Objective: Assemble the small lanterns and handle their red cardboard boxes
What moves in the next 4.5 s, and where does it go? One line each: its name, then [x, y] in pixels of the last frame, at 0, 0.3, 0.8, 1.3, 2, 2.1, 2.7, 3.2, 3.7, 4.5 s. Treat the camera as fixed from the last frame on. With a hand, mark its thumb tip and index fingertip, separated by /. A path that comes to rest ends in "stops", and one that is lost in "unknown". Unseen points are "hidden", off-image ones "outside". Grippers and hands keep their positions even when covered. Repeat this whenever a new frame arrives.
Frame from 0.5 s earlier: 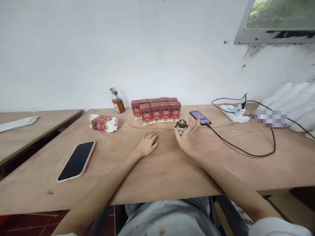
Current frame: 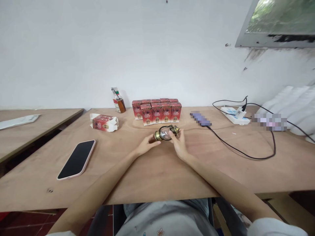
small gold lantern: [166, 133] [161, 134] [157, 135] [158, 136] [156, 134] [156, 134] [157, 136] [157, 137] [156, 136] [156, 135]
left hand: [160, 142]/[162, 135] [155, 134]/[155, 131] [152, 133]/[152, 130] [151, 137]/[152, 132] [151, 133]/[150, 131] [151, 133]/[150, 131] [153, 135]/[152, 132] [153, 135]/[152, 133] [152, 132]/[152, 133] [152, 132]/[151, 132]
right hand: [171, 132]/[174, 130] [165, 137]/[165, 132] [171, 134]/[171, 132] [168, 134]/[168, 134] [173, 132]/[174, 134] [174, 131]/[175, 134] [169, 135]/[170, 136] [170, 135]/[171, 136] [169, 138]/[171, 139] [171, 134]/[172, 136]

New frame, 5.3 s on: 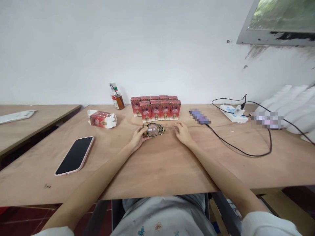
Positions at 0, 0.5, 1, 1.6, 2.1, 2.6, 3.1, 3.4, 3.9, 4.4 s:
small gold lantern: [154, 130] [154, 130] [154, 130] [154, 131] [154, 130] [154, 130] [153, 130] [151, 133] [142, 126] [154, 137]
small white battery cover: hidden hidden hidden hidden hidden hidden hidden hidden [142, 124] [156, 138]
left hand: [149, 128]/[147, 128] [149, 128]/[147, 128] [149, 128]/[147, 128] [149, 128]/[148, 128] [149, 128]/[148, 128] [149, 128]/[148, 127] [148, 127]/[148, 126] [145, 125]/[147, 125] [149, 130]/[142, 120] [157, 142]/[158, 132]
right hand: [177, 130]/[174, 126] [173, 130]/[173, 131] [174, 130]/[173, 130] [174, 130]/[173, 131] [174, 126]/[174, 128] [174, 128]/[174, 128] [171, 134]/[167, 130] [171, 133]/[168, 130] [177, 127]/[176, 124] [160, 139]/[159, 138]

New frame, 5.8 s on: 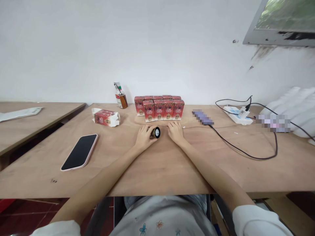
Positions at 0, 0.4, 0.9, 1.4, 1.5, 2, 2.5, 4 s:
right hand: [167, 127]/[166, 128] [159, 132]/[159, 133] [159, 134]/[160, 136] [159, 135]/[159, 136] [159, 134]/[159, 135] [159, 134]/[156, 133] [159, 134]/[156, 134] [159, 135]/[159, 135]

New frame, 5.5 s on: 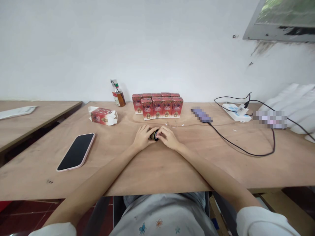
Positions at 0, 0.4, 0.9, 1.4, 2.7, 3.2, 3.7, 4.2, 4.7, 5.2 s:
small white battery cover: [157, 135] [157, 136] [157, 134] [156, 134] [167, 131] stops
left hand: [158, 138]/[158, 128] [158, 139]/[158, 129] [158, 137]/[157, 127] [158, 137]/[158, 127] [154, 133]/[159, 128] [154, 134]/[157, 126] [155, 137]/[159, 129] stops
right hand: [156, 136]/[158, 137] [157, 136]/[158, 137] [157, 135]/[157, 135] [157, 135]/[157, 136] [157, 136]/[154, 134] [159, 135]/[159, 137] [175, 122]/[173, 128] [170, 125]/[172, 128] [169, 127]/[169, 125] [168, 128]/[169, 125]

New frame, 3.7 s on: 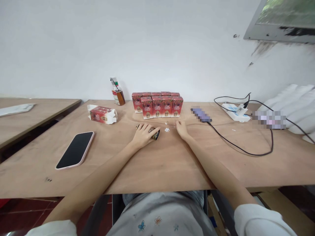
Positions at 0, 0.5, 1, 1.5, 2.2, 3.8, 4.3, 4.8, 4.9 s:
small gold lantern: [150, 132] [151, 132] [151, 132] [151, 132] [150, 131] [161, 115] stops
red cardboard lantern box: [147, 108] [147, 108] [147, 108] [147, 108] [147, 108] [147, 108] [147, 108] [143, 111] [142, 112]
left hand: [154, 136]/[159, 128] [155, 136]/[159, 128] [155, 137]/[159, 127] [155, 137]/[159, 127] [154, 132]/[161, 129] [161, 135]/[173, 126] [149, 118]/[142, 110] unknown
right hand: [175, 122]/[172, 127] [170, 124]/[172, 127] [169, 126]/[169, 124] [168, 127]/[168, 124] [172, 124]/[174, 123] [171, 123]/[173, 124] [169, 123]/[170, 123] [169, 124]/[168, 123] [167, 125]/[167, 122]

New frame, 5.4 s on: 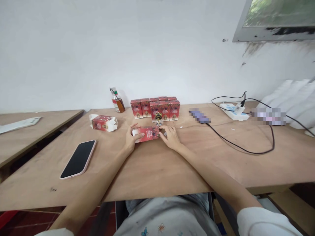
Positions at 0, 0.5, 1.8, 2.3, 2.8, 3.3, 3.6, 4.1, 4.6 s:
red cardboard lantern box: [146, 134] [146, 136] [142, 132] [143, 134] [144, 135] [132, 128] [125, 125] [117, 118] [122, 118]
small black lantern: hidden hidden hidden hidden hidden [156, 127] [164, 122] [164, 129] [165, 131]
left hand: [144, 133]/[138, 124] [143, 134]/[142, 126] [137, 128]/[138, 127] [139, 129]/[140, 128] [140, 131]/[140, 128] unknown
right hand: [161, 133]/[160, 129] [160, 137]/[159, 127] [162, 135]/[161, 137] [158, 136]/[157, 130] [158, 135]/[158, 135] [168, 126]/[168, 126] [174, 125]/[177, 124] [174, 125]/[176, 125] [171, 123]/[170, 123]

